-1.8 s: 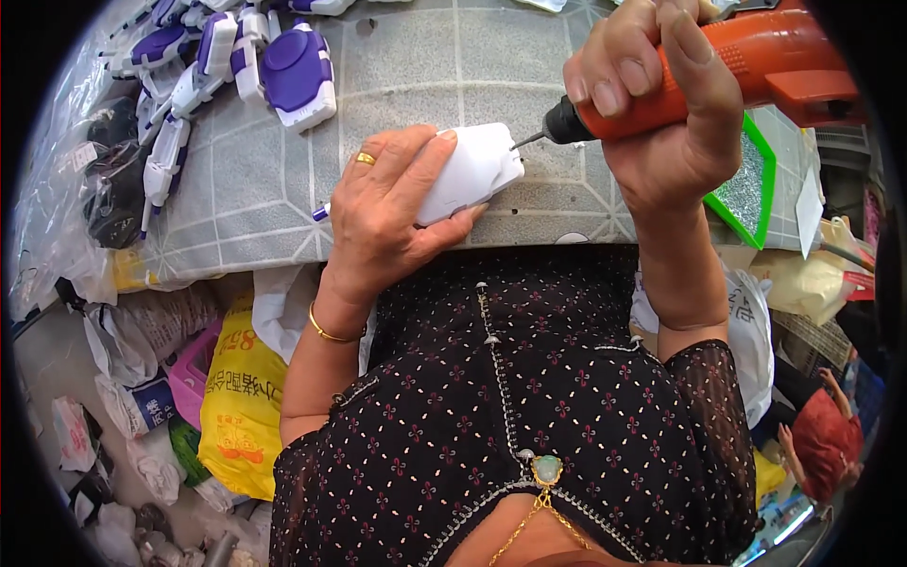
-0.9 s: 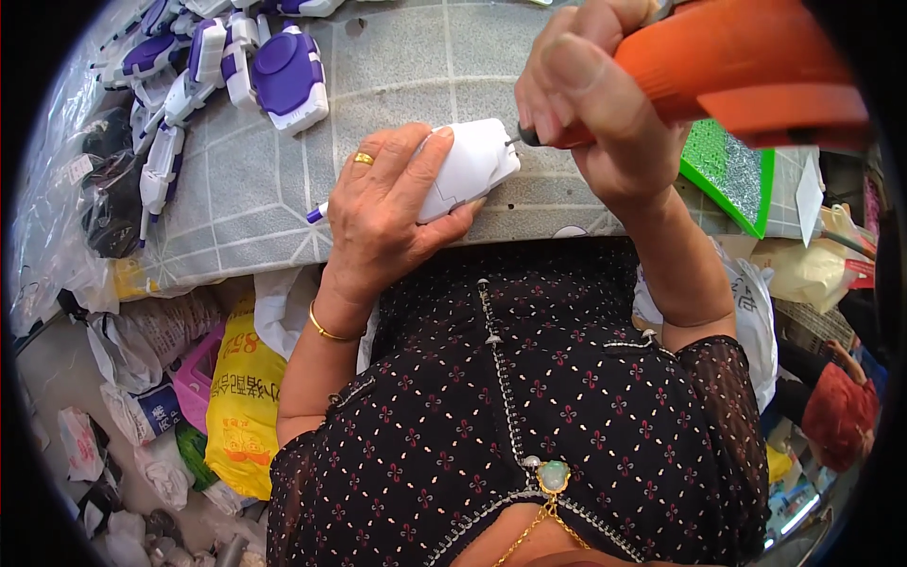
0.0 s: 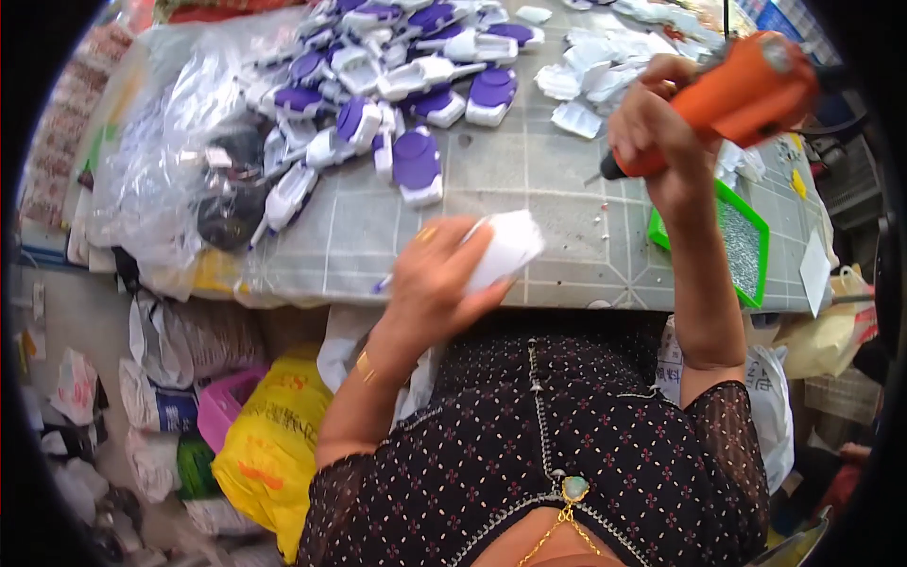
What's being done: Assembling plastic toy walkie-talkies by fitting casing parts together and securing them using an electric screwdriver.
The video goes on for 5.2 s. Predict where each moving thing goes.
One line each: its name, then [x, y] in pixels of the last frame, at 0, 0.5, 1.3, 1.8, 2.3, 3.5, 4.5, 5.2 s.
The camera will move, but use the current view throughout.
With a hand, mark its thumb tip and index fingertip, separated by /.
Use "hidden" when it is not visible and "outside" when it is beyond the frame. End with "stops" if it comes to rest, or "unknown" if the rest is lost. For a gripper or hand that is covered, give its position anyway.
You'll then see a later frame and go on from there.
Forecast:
orange electric screwdriver: [716, 106] [847, 219] stops
white and purple toy walkie-talkie: [417, 164] [417, 164] [417, 164] [417, 164] [417, 164] [474, 218] [570, 231] [576, 230]
white plastic battery cover: hidden hidden [748, 207] [748, 207] [711, 199] hidden hidden hidden
left hand: [499, 281]/[486, 230] [454, 273]/[467, 260] [418, 310]/[418, 300] [406, 363]/[397, 357] [432, 221]/[403, 195] [408, 214]/[439, 204] [554, 277]/[543, 210] [569, 266]/[555, 207]
right hand: [636, 95]/[639, 70] [589, 213]/[629, 161] [784, 225]/[787, 209] [737, 185]/[741, 181] [702, 190]/[716, 180] [641, 222]/[637, 190] [728, 170]/[736, 175] [748, 196]/[756, 195]

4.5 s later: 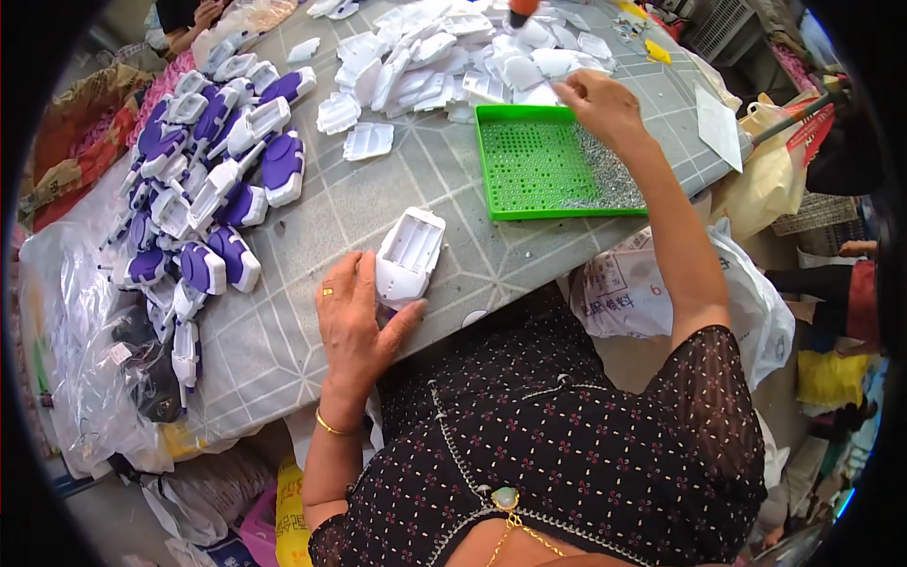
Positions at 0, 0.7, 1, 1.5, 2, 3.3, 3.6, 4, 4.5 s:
white and purple toy walkie-talkie: [405, 259] [409, 256] [408, 255] [407, 257] [412, 266] [399, 280] [399, 281] [393, 281] [392, 279]
white plastic battery cover: hidden [593, 84] [648, 91] [661, 130] [492, 220] [417, 250] [417, 247] [415, 234] [409, 246]
left hand: [418, 308]/[371, 254] [426, 291]/[380, 245] [425, 286]/[378, 244] [420, 287]/[377, 246] [425, 294]/[381, 254] stops
right hand: [558, 87]/[572, 87] [597, 99]/[608, 92] [645, 116]/[659, 115] [667, 149]/[678, 142] [520, 242]/[516, 208] [412, 223]/[416, 206] [407, 213]/[406, 197] [412, 194]/[405, 183] [403, 207]/[398, 198]

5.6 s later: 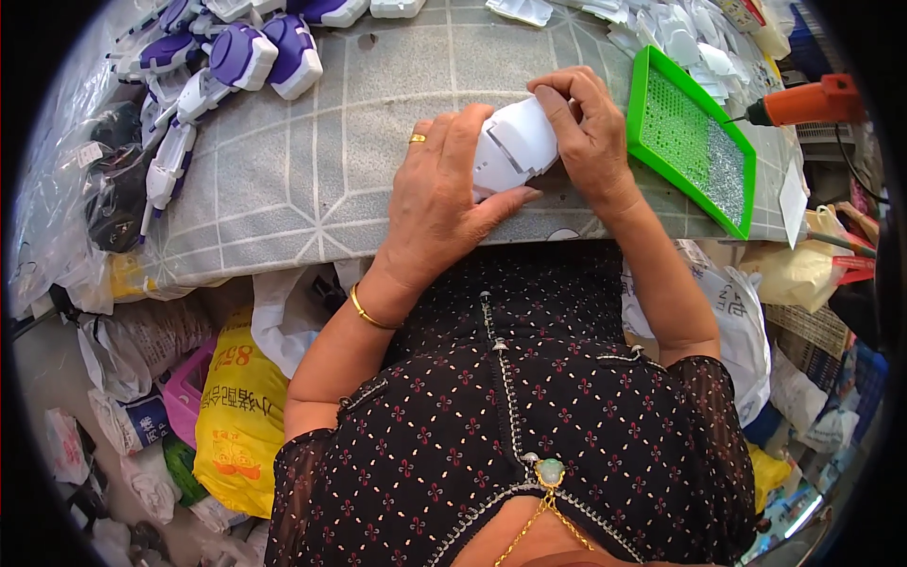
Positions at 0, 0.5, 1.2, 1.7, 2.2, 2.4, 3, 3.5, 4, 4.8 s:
orange electric screwdriver: [805, 103] [805, 103] [805, 103] [805, 103] [805, 103] [805, 103] [805, 103] [805, 103] [805, 103] outside
white plastic battery cover: [524, 136] [530, 139] [534, 126] [534, 129] [541, 128] [539, 125] [526, 134] [522, 136] [515, 144] [509, 152]
left hand: [524, 195]/[488, 111] [514, 192]/[507, 128] [525, 193]/[482, 103] [523, 192]/[486, 104] [523, 192]/[486, 107] [524, 192]/[483, 105] [524, 192]/[483, 104] [515, 192]/[497, 122] [513, 191]/[505, 123] [507, 194]/[495, 129]
right hand: [538, 94]/[534, 91] [537, 110]/[550, 91] [549, 91]/[544, 80] [548, 94]/[545, 85] [552, 88]/[545, 81] [553, 83]/[544, 79] [542, 100]/[537, 92] [553, 105]/[543, 87] [609, 133]/[615, 102] outside

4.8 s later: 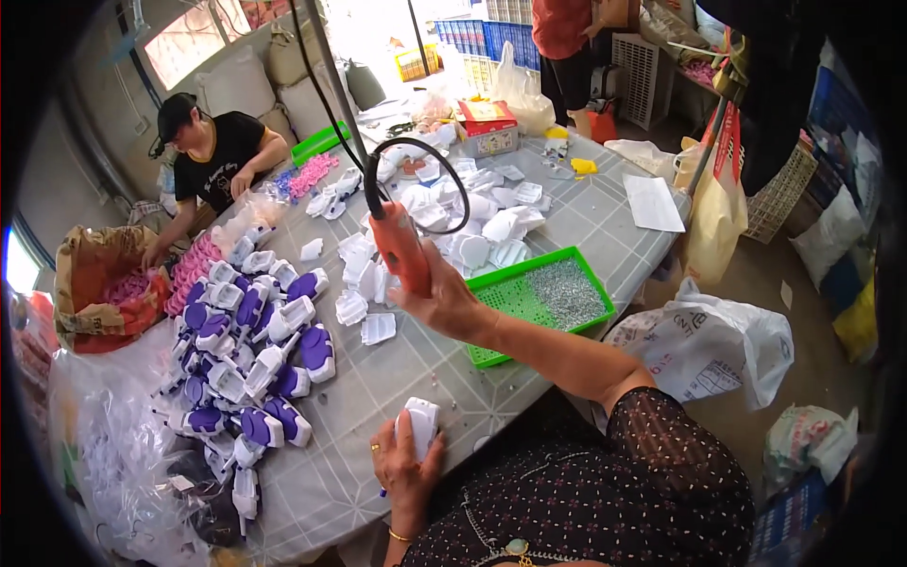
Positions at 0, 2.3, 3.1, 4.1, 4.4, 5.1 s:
orange electric screwdriver: [402, 249] [477, 242] [489, 251] [440, 323] [442, 325] [419, 319]
right hand: [390, 293]/[402, 255] [438, 263]/[449, 267] [458, 259]/[451, 253] [391, 349]/[400, 337] [391, 358]/[407, 348] [383, 374]/[402, 370]

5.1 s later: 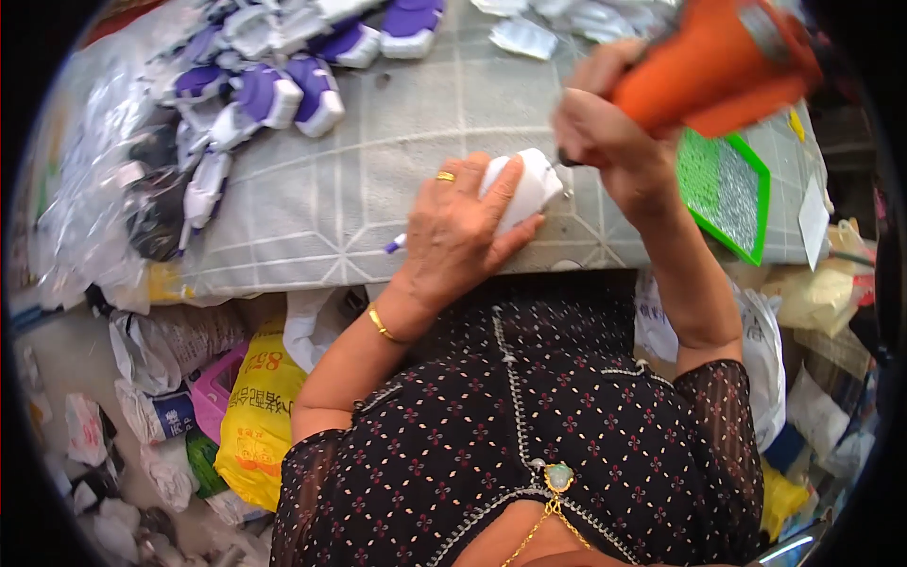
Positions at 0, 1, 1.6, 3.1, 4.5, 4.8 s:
orange electric screwdriver: [694, 78] [788, 28] stops
white and purple toy walkie-talkie: [315, 95] [293, 107] [435, 102] [496, 84] [485, 85] [486, 86]
white plastic battery cover: hidden hidden hidden [535, 87] [504, 109] [505, 104]
left hand: [529, 219]/[515, 160] [334, 291]/[341, 289] [355, 197]/[366, 162] [463, 45]/[508, 44] [412, 49]/[487, 38] [425, 50]/[498, 36]
right hand: [582, 92]/[616, 112] [324, 137]/[327, 66] [475, 68]/[434, 93] [559, 111]/[558, 54] [516, 162]/[515, 102] [516, 161]/[524, 86]

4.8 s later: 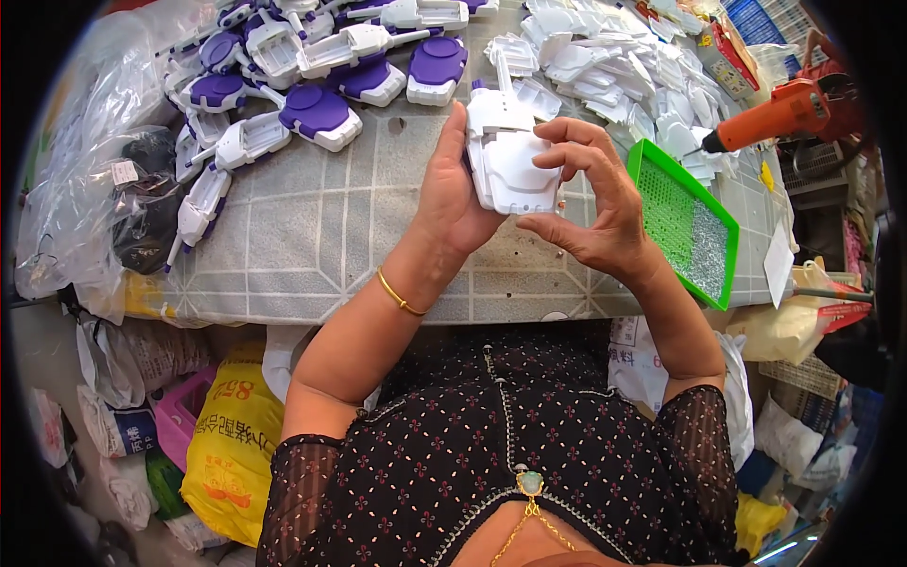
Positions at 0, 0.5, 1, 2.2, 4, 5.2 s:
orange electric screwdriver: [768, 118] [768, 118] [768, 118] [765, 153] [759, 162] [686, 142]
white and purple toy walkie-talkie: [502, 150] [504, 153] [479, 142] [525, 199] [518, 206] [519, 213]
white plastic battery cover: [522, 173] [508, 174] [487, 160] [540, 195] [534, 200] [536, 205]
left hand: [447, 107]/[515, 102] [449, 109]/[520, 113] [430, 107]/[485, 106] [528, 228]/[528, 166] [523, 231]/[521, 175] [526, 237]/[522, 180]
right hand: [524, 224]/[542, 159] [521, 222]/[514, 161] [485, 198]/[515, 135] [715, 115]/[721, 110] [739, 128]/[743, 125] [620, 136]/[632, 133]

